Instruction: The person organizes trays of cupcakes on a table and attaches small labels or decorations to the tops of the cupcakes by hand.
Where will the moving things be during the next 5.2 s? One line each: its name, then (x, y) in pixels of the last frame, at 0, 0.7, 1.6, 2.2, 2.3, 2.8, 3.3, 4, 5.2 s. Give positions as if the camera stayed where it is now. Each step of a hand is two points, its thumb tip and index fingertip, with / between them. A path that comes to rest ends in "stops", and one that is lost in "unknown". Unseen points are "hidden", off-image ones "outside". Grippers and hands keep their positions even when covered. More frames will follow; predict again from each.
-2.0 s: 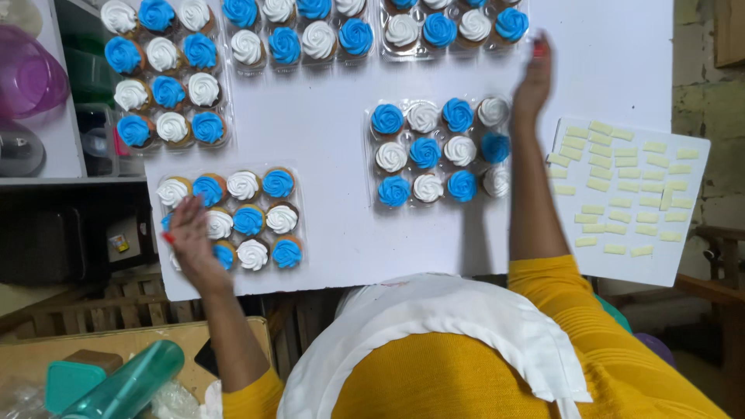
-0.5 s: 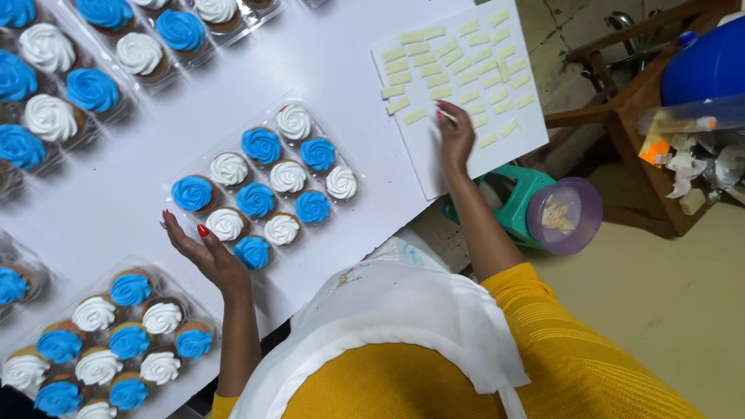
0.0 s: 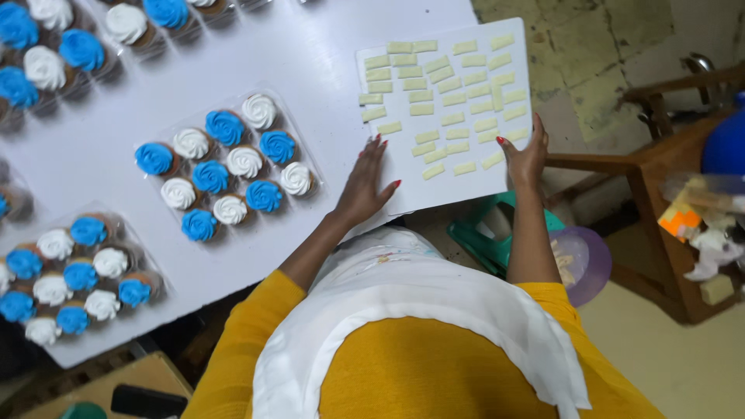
blue printed topper with cream back: hidden (548, 129) (267, 202) (294, 203) (290, 199) (298, 187) (296, 175) (289, 163) (289, 163)
left hand: (395, 178)/(381, 141) (411, 184)/(400, 146) (271, 216)/(266, 178) (290, 206)/(291, 196) (286, 203)/(287, 191) (296, 186)/(295, 185) (271, 183)/(272, 178) (299, 214)/(295, 204) (371, 164)/(351, 137)
right hand: (503, 141)/(536, 116) (556, 123)/(551, 119) (265, 206)/(252, 193) (291, 214)/(292, 197) (288, 211)/(296, 189) (290, 192)/(286, 179) (301, 174)/(298, 166) (460, 163)/(467, 151) (519, 140)/(526, 128)

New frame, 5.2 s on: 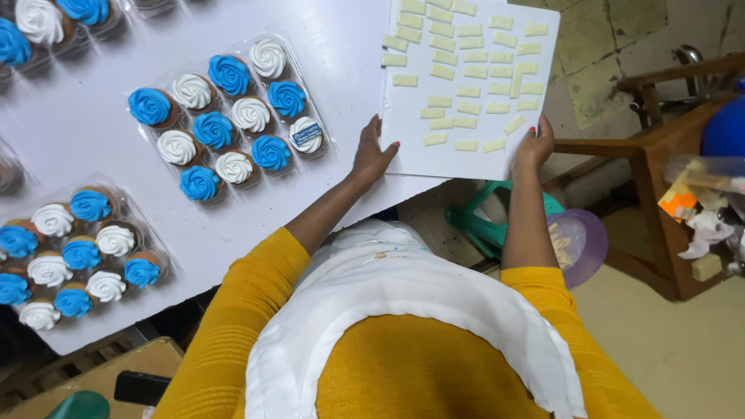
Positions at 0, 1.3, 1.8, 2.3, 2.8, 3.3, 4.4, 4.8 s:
white board: (468, 87) (437, 83) (429, 85) stops
blue printed topper with cream back: hidden (358, 66) (383, 75) (294, 168) (264, 162) stops
blue printed topper with cream back: hidden hidden hidden (285, 177) (210, 201) (212, 187) (228, 180) (228, 178)
left hand: (395, 143)/(373, 115) (358, 75)/(349, 65) (371, 81)/(370, 80) (286, 167)/(286, 159) (220, 206)/(214, 185) (206, 197)/(209, 178) (220, 179)/(166, 170) (239, 177)/(169, 165)
right hand: (533, 123)/(540, 111) (506, 120)/(519, 92) (427, 99)/(425, 72) (292, 171)/(284, 159) (278, 160)/(263, 153) (286, 159)/(272, 151) (245, 176)/(229, 167) (293, 129)/(281, 130)

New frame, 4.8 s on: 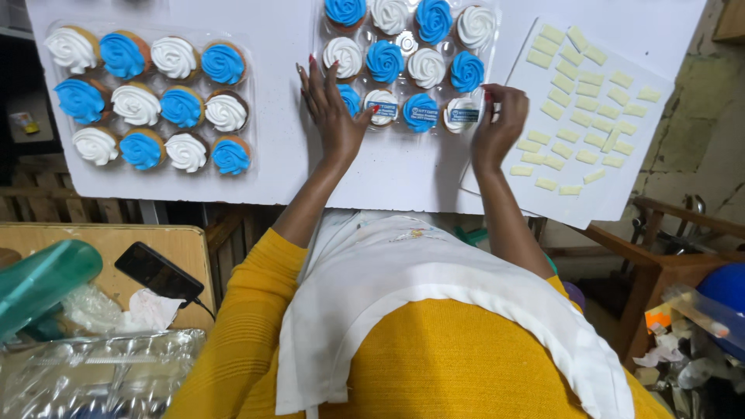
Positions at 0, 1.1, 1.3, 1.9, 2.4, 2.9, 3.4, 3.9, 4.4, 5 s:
blue printed topper with cream back: hidden (480, 136) (475, 132) (344, 100) stops
blue printed topper with cream back: hidden hidden hidden hidden hidden hidden (529, 143) (485, 140) (479, 130) (439, 135)
blue printed topper with cream back: hidden hidden hidden hidden hidden hidden hidden (483, 163) (468, 148) (403, 159)
left hand: (378, 109)/(337, 62) (436, 177)/(439, 158) (466, 163)/(444, 125) (339, 102)/(342, 88) (330, 102)/(334, 86) (338, 119)/(339, 111) (376, 120)/(380, 116) (485, 160)/(492, 119) (447, 141)/(460, 127) (426, 119)/(437, 138)
right hand: (485, 99)/(477, 94) (497, 129)/(490, 118) (492, 135)/(486, 107) (476, 124)/(480, 100) (525, 124)/(528, 108) (549, 143)/(562, 134) (528, 147)/(539, 141) (486, 147)/(487, 136) (482, 131)/(486, 130) (451, 137)/(449, 130)

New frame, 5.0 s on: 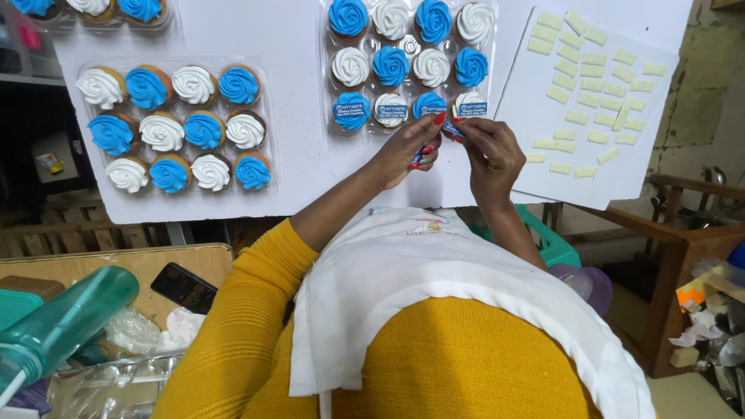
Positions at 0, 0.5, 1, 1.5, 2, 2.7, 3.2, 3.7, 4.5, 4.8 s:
blue printed topper with cream back: (452, 129) (454, 131) (455, 133) (459, 126) (470, 104) (477, 64) hidden hidden hidden (478, 70)
blue printed topper with cream back: (418, 156) (437, 111) (441, 148) (446, 119) (435, 99) (406, 100) (430, 88) (445, 64) (438, 69) (438, 68)
left hand: (437, 115)/(449, 133) (433, 96)/(435, 98) (459, 138)/(466, 82) (466, 146)/(474, 74) (457, 112)/(461, 75) (412, 65)/(426, 70) (396, 52)/(438, 42) (438, 55)/(437, 13) (427, 67)/(406, 13) (437, 69)/(415, 8)
right hand: (465, 130)/(462, 123) (453, 128)/(451, 120) (458, 137)/(453, 116) (464, 131)/(462, 114) (470, 106)/(473, 90) (478, 67)/(493, 54) (463, 74)/(462, 62) (434, 87)/(449, 60) (452, 70)/(453, 54) (469, 64)/(476, 54)

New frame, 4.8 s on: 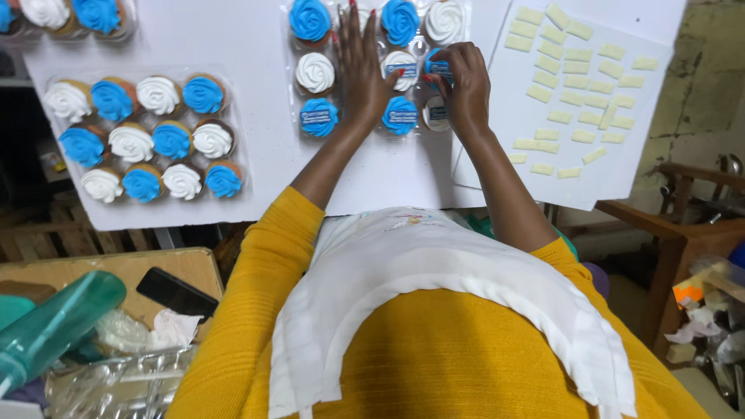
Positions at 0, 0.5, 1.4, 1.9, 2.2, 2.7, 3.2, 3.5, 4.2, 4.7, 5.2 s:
blue printed topper with cream back: hidden hidden (514, 105) (425, 105) (378, 116) (355, 76) (360, 74) stops
blue printed topper with cream back: hidden hidden hidden hidden hidden hidden hidden hidden (525, 100) (447, 134) (429, 128)
left hand: (406, 69)/(373, 10) (404, 89)/(392, 48) (507, 107)/(522, 81) (438, 131)/(421, 98) (372, 122)/(374, 98) (353, 87)/(350, 69) (361, 82)/(357, 66) (356, 81)/(349, 62) (389, 201)/(388, 221) (437, 160)/(435, 106) (426, 135)/(424, 126)
right hand: (430, 67)/(436, 57) (536, 97)/(557, 73) (523, 103)/(526, 88) (432, 104)/(433, 99) (378, 118)/(382, 91) (455, 103)/(455, 91) (520, 125)/(517, 117) (532, 118)/(529, 110) (518, 99)/(537, 96) (457, 129)/(462, 141) (447, 132)/(446, 111)

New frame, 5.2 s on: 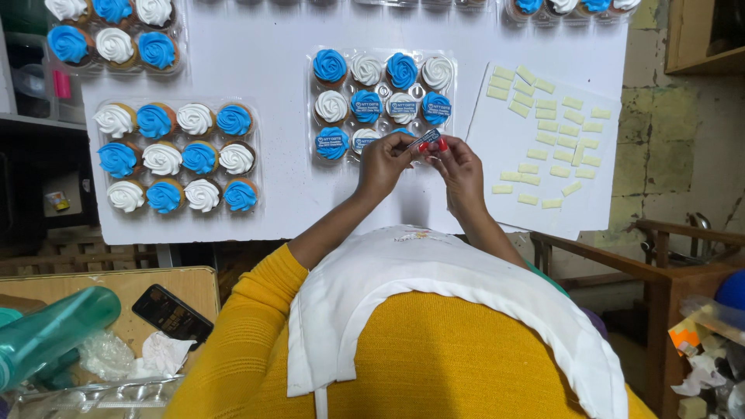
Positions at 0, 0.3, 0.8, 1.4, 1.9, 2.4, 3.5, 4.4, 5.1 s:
blue printed topper with cream back: (426, 141) (419, 145) (411, 149) (339, 106) stops
blue printed topper with cream back: hidden hidden hidden hidden hidden (519, 188) (466, 164) (444, 76) (440, 73)
left hand: (423, 152)/(422, 145) (410, 147)/(415, 148) (407, 158)/(406, 129) (338, 112)/(340, 101) (327, 112)/(331, 101) (328, 120)/(331, 117) (451, 171)/(459, 161) (405, 134)/(410, 123) (406, 140)/(413, 129)
right hand: (441, 148)/(440, 131) (420, 156)/(421, 144) (422, 153)/(422, 142) (441, 159)/(442, 141) (487, 171)/(489, 156) (510, 197)/(519, 182) (471, 166)/(475, 173) (458, 83)/(455, 69) (466, 72)/(467, 62)

